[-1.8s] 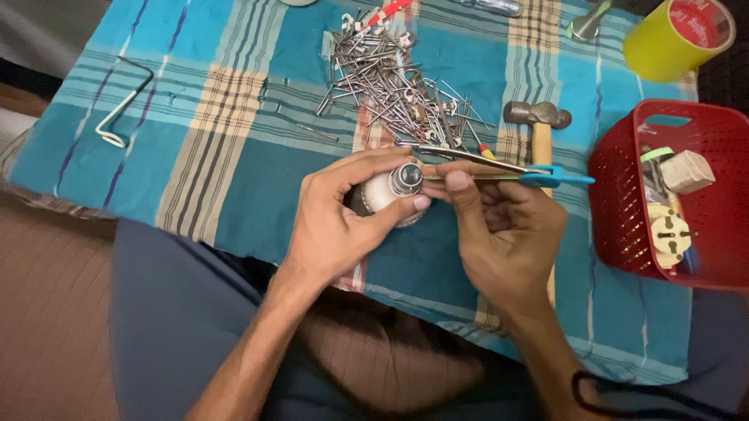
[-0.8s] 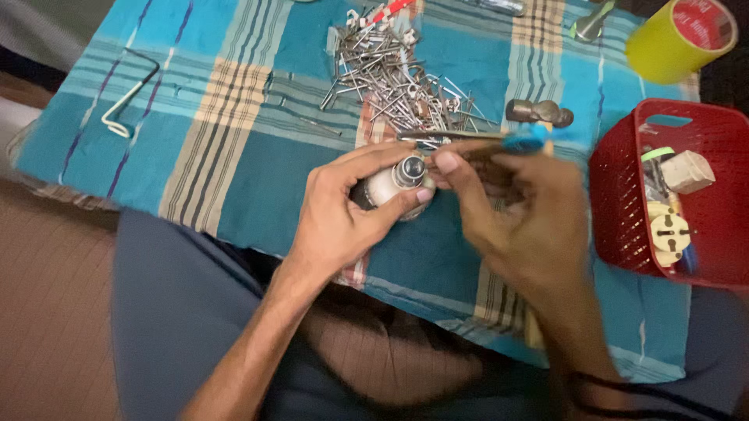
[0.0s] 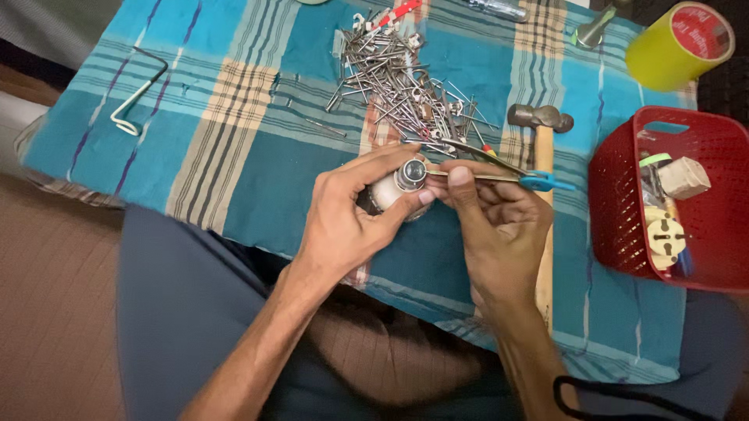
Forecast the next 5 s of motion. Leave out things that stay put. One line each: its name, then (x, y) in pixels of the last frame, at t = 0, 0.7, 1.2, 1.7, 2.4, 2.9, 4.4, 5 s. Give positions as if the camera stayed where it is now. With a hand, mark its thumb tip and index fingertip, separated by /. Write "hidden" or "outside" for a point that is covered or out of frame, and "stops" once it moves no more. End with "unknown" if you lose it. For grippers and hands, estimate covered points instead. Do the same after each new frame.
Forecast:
metal divider compass with blue top: (499, 173) (505, 164) (486, 146) (465, 125) (496, 152) (500, 159) (491, 175) (476, 151)
right hand: (457, 172)/(449, 165) (460, 164)/(448, 158) (446, 159)/(442, 150) (438, 160)/(442, 149) (461, 164)/(448, 160) (468, 164)/(453, 160) (469, 204)/(472, 190) (467, 181)/(478, 193)

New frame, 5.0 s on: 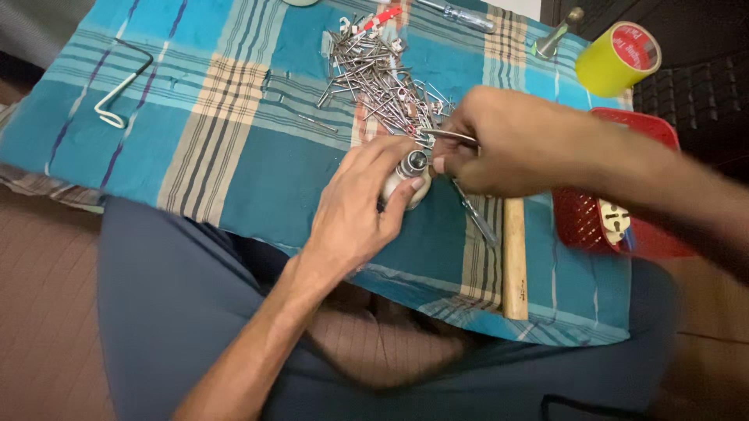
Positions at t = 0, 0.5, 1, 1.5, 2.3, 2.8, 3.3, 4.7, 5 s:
metal divider compass with blue top: (463, 140) (434, 127) (469, 166) (478, 165) (475, 136) (428, 118) (466, 154) (474, 150) (474, 170)
left hand: (415, 184)/(410, 144) (399, 178)/(400, 138) (407, 176)/(404, 142) (402, 180)/(404, 142) (405, 177)/(407, 140) (405, 174)/(404, 139) (402, 176)/(403, 140) stops
right hand: (457, 167)/(465, 178) (435, 167)/(442, 179) (421, 174)/(409, 182) (438, 180)/(419, 186) (434, 169)/(433, 189) (439, 173)/(460, 170) (430, 177)/(423, 197) (437, 169)/(414, 189) (429, 172)/(409, 187)

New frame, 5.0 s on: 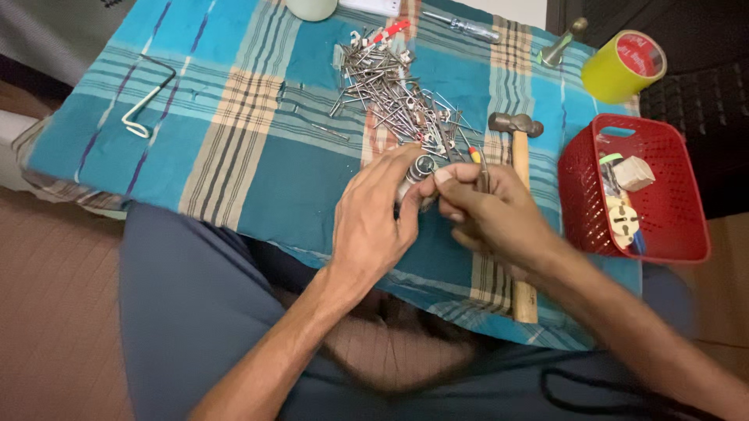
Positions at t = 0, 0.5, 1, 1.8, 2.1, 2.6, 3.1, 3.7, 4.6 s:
metal divider compass with blue top: (485, 177) (481, 186) (477, 190) (488, 172) (490, 178) (505, 171) (463, 172) (492, 185) (487, 185)
left hand: (413, 189)/(415, 148) (413, 187)/(413, 149) (428, 192)/(423, 157) (439, 196)/(425, 160) (439, 195)/(425, 160) (441, 194)/(427, 160) (440, 197)/(431, 159) (440, 195)/(426, 161) (440, 199)/(428, 167)
right hand: (440, 179)/(421, 193) (449, 177)/(425, 193) (440, 200)/(439, 195) (457, 173)/(457, 165) (454, 166)/(453, 161) (467, 165)/(469, 164) (463, 179)/(458, 157) (450, 162)/(449, 162) (452, 169)/(451, 169)

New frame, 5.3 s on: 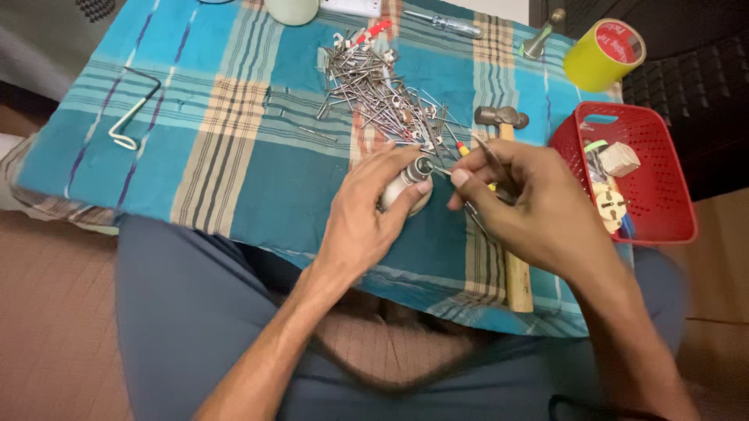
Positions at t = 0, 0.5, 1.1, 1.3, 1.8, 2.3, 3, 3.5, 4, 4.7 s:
metal divider compass with blue top: (491, 167) (474, 160) (413, 132) (449, 141) (482, 163) (470, 139) (469, 130) (411, 115) (475, 142) (478, 137)
right hand: (458, 180)/(458, 181) (453, 177)/(454, 169) (426, 182)/(446, 159) (439, 181)/(455, 184) (431, 182)/(434, 190) (442, 176)/(439, 176) (434, 168)/(448, 173) (422, 161)/(445, 132) (435, 178)/(440, 187) (441, 174)/(439, 179)

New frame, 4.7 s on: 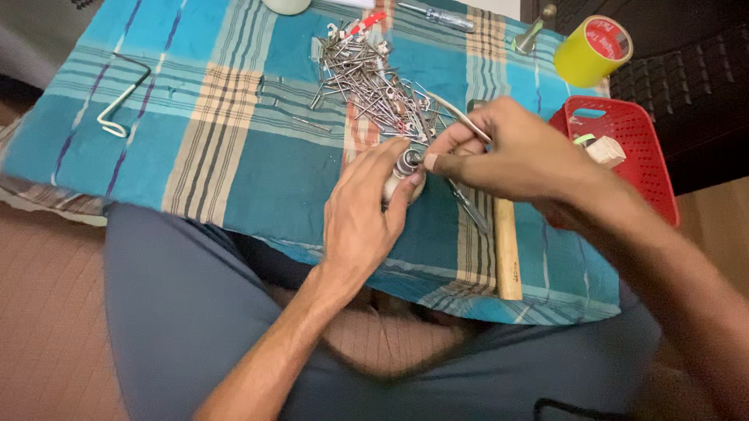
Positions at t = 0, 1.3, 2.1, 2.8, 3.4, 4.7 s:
white light bulb with metal base: (403, 173) (401, 170) (412, 187) (406, 187) (401, 180) (401, 174)
metal divider compass with blue top: (470, 126) (477, 157) (495, 155) (467, 150) (426, 122) (473, 140)
left hand: (413, 177)/(403, 141) (406, 176)/(396, 138) (411, 194)/(428, 159) (420, 193)/(414, 157) (412, 184)/(407, 147) (402, 181)/(397, 142)
right hand: (434, 163)/(432, 169) (422, 170)/(424, 173) (455, 179)/(455, 166) (445, 174)/(438, 159) (439, 149)/(440, 139) (418, 163)/(418, 172)

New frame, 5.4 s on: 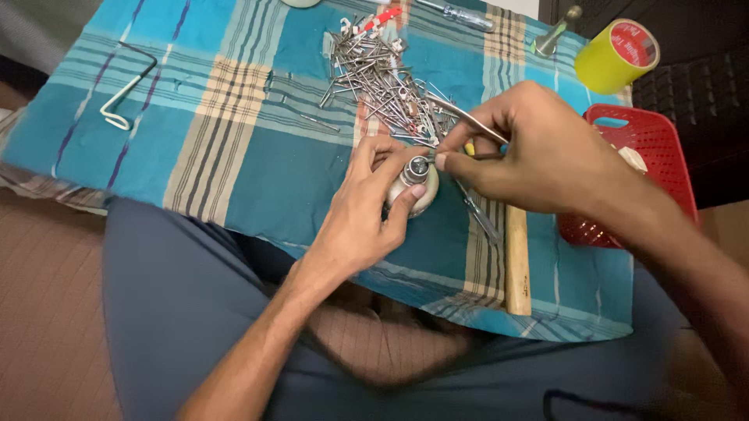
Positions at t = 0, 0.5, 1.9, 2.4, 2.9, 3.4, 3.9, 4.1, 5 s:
metal divider compass with blue top: (482, 129) (459, 98) (489, 138) (446, 103) (488, 124) (498, 145) (500, 152) (500, 141) (507, 126)
right hand: (447, 167)/(447, 161) (462, 139)/(484, 147) (457, 165)/(440, 154) (461, 149)/(454, 144) (445, 163)/(441, 165) (438, 163)/(435, 180) (453, 180)/(442, 170) (452, 175)/(442, 177) (457, 166)/(453, 175)

